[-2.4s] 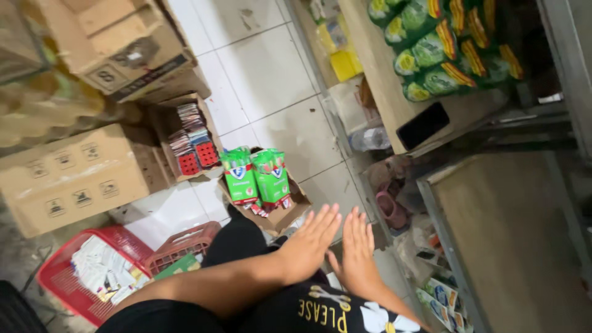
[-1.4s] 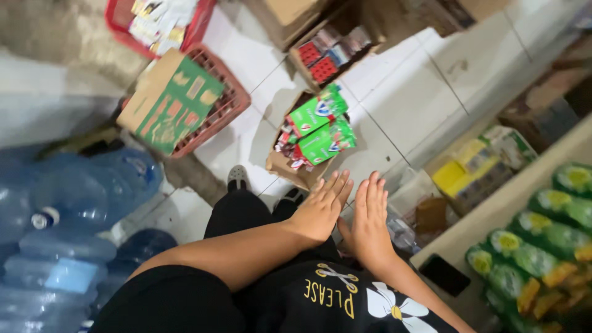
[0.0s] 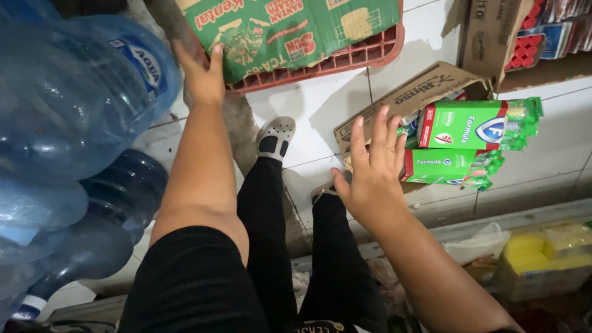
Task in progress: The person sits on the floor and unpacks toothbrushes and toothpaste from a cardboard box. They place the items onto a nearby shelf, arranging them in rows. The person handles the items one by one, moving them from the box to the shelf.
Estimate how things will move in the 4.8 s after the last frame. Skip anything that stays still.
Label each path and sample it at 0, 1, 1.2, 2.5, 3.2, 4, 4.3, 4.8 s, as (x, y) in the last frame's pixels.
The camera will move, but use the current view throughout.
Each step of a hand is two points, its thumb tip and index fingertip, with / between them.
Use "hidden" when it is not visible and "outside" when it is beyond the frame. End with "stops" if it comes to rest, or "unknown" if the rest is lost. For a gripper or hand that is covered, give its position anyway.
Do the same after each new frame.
red plastic crate with green cardboard cover: (296, 32) (288, 70) (300, 151) (280, 196) (253, 210) (282, 214) stops
left hand: (225, 55)/(187, 32) (280, 147)/(268, 145) (289, 200)/(284, 200) (262, 182)/(279, 171) (228, 202)/(266, 195) (311, 245)/(325, 194) (340, 217)/(382, 189) (419, 241)/(433, 216)
right hand: (334, 171)/(360, 118) (347, 174)/(375, 129) (363, 161)/(400, 115) (360, 183)/(400, 158) (349, 188)/(388, 167) (366, 197)/(409, 178) (439, 216)/(519, 205) (497, 225)/outside

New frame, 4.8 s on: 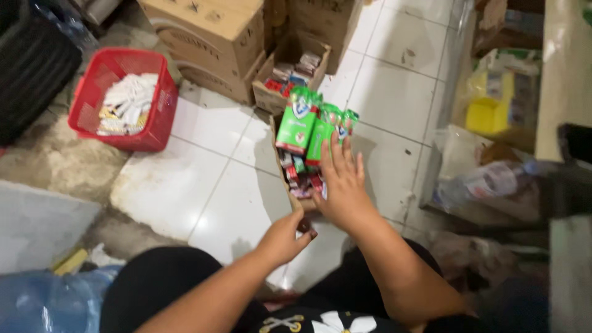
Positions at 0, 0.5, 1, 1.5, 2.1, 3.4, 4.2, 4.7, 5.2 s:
open cardboard box of toothpaste: (310, 162) (310, 162) (310, 162) (312, 175) (315, 208) (324, 218) stops
green Formula toothbrush display box: (330, 134) (330, 134) (330, 134) (330, 134) (330, 134) (486, 189) outside outside outside
left hand: (316, 235)/(309, 216) (323, 221)/(315, 198) (331, 210)/(331, 200) (319, 213)/(313, 218) (297, 244)/(292, 238) (339, 230)/(339, 202) (357, 231)/(357, 206) (347, 221)/(349, 195) (325, 219)/(322, 197)
right hand: (313, 195)/(326, 144) (339, 208)/(352, 163) (352, 214)/(365, 174) (351, 228)/(360, 185) (350, 235)/(354, 197) (507, 213)/(490, 171) outside outside outside

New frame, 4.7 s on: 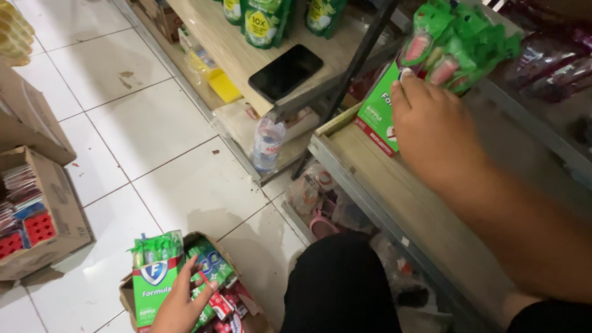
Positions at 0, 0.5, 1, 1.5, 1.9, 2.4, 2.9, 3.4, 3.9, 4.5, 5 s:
green Formula toothbrush display box: (412, 93) (412, 93) (403, 99) (386, 105) (386, 105) (386, 105) (386, 105) (386, 105) (386, 105) (451, 34) (460, 136)
green Formula toothbrush display box: (157, 285) (157, 285) (157, 285) (157, 285) (134, 294) (181, 263) (211, 243) (407, 135) (408, 116) (388, 114) (387, 109)
left hand: (215, 286)/(194, 258) (200, 295)/(178, 275) (201, 295)/(182, 274) (167, 291)/(164, 282) (102, 308)/(91, 302) (108, 286)/(98, 279) (84, 286)/(66, 282) (229, 238)/(220, 226) (398, 175)/(344, 105) (390, 159)/(335, 103) (383, 160)/(332, 97)
right hand: (400, 107)/(395, 82) (401, 133)/(436, 91) (395, 143)/(426, 94) (385, 162)/(429, 112) (224, 280)/(220, 251) (187, 275)/(199, 259) (230, 264)/(230, 221) (402, 166)/(428, 123) (390, 151)/(440, 95) (406, 122)/(440, 83) (440, 182)/(480, 140)

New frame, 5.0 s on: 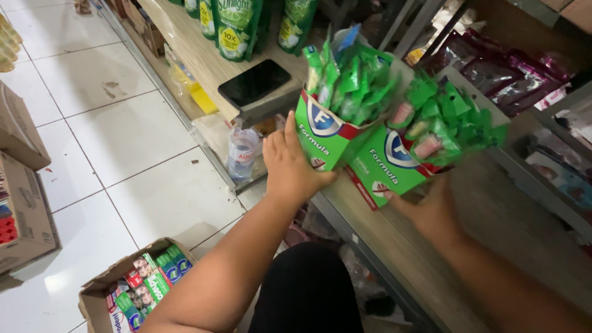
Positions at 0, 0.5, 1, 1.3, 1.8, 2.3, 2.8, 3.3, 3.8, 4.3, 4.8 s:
open cardboard box of toothpaste: (143, 289) (143, 289) (143, 289) (143, 289) (143, 289) (143, 289) (143, 289) (143, 289) outside outside outside
green Formula toothbrush display box: (407, 153) (387, 169) (378, 168) (378, 170) (379, 164) (347, 211) stops
green Formula toothbrush display box: (330, 125) (328, 119) (299, 164) stops
green Closeup toothpaste carton: (152, 279) (152, 279) (152, 279) (152, 279) (152, 279) (152, 279) (152, 279) (152, 279) (152, 279) (152, 279) (159, 308)
left hand: (336, 173)/(286, 112) (335, 182)/(288, 112) (327, 185)/(280, 117) (300, 217)/(251, 157) (242, 304)/(189, 252) (251, 314)/(205, 262) outside/(128, 306) outside outside outside outside
right hand: (390, 195)/(425, 157) (371, 213)/(395, 167) (385, 220)/(405, 166) (440, 156)/(402, 142) (427, 150)/(399, 140) (392, 294)/(410, 236) (150, 327)/(140, 279) outside outside outside (188, 326)/(162, 321)

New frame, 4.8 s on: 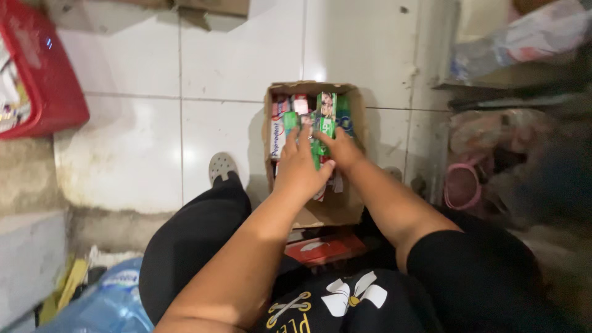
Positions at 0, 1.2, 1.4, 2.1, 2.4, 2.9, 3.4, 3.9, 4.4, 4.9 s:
open cardboard box of toothpaste: (314, 153) (314, 153) (314, 153) (314, 153) (314, 153) (314, 153) (314, 153) (314, 153) (314, 153) (312, 141)
green Closeup toothpaste carton: (326, 120) outside outside outside outside outside outside outside outside outside
left hand: (330, 164)/(304, 125) (359, 147)/(340, 110) (355, 146)/(337, 110) (361, 151)/(340, 113) (359, 152)/(339, 111) (349, 146)/(333, 107) (349, 147)/(330, 108) (351, 149)/(333, 110) (354, 150)/(332, 110) (279, 135)/(248, 126)
right hand: (329, 153)/(313, 133) outside outside outside outside outside outside outside outside (407, 159)/(412, 141)

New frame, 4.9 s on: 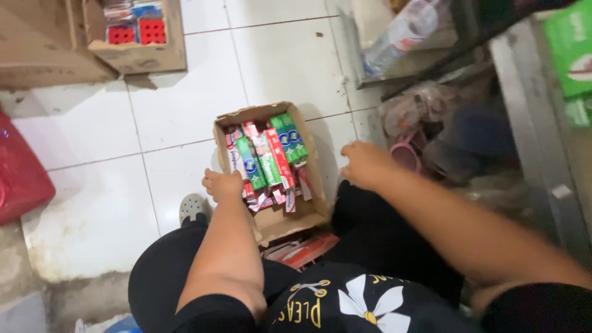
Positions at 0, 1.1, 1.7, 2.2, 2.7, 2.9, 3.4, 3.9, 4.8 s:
open cardboard box of toothpaste: (271, 171) (296, 172) (286, 141) (291, 137) (310, 157) (306, 202) (290, 180) stops
green Closeup toothpaste carton: (266, 159) (266, 159) (266, 159) (266, 159) (266, 159) (266, 159) (261, 178) (265, 173) (286, 169)
left hand: (237, 172)/(207, 171) (251, 185)/(248, 187) (247, 168)/(250, 180) (292, 307)/(302, 308) outside outside outside outside outside/(306, 304)
right hand: (341, 169)/(342, 153) (301, 152)/(311, 136) (327, 119)/(331, 117) (360, 114)/(387, 105) (352, 148)/(372, 135) (336, 181)/(308, 147) (253, 243)/(193, 226) (290, 256)/(245, 210) (289, 242)/(254, 230)

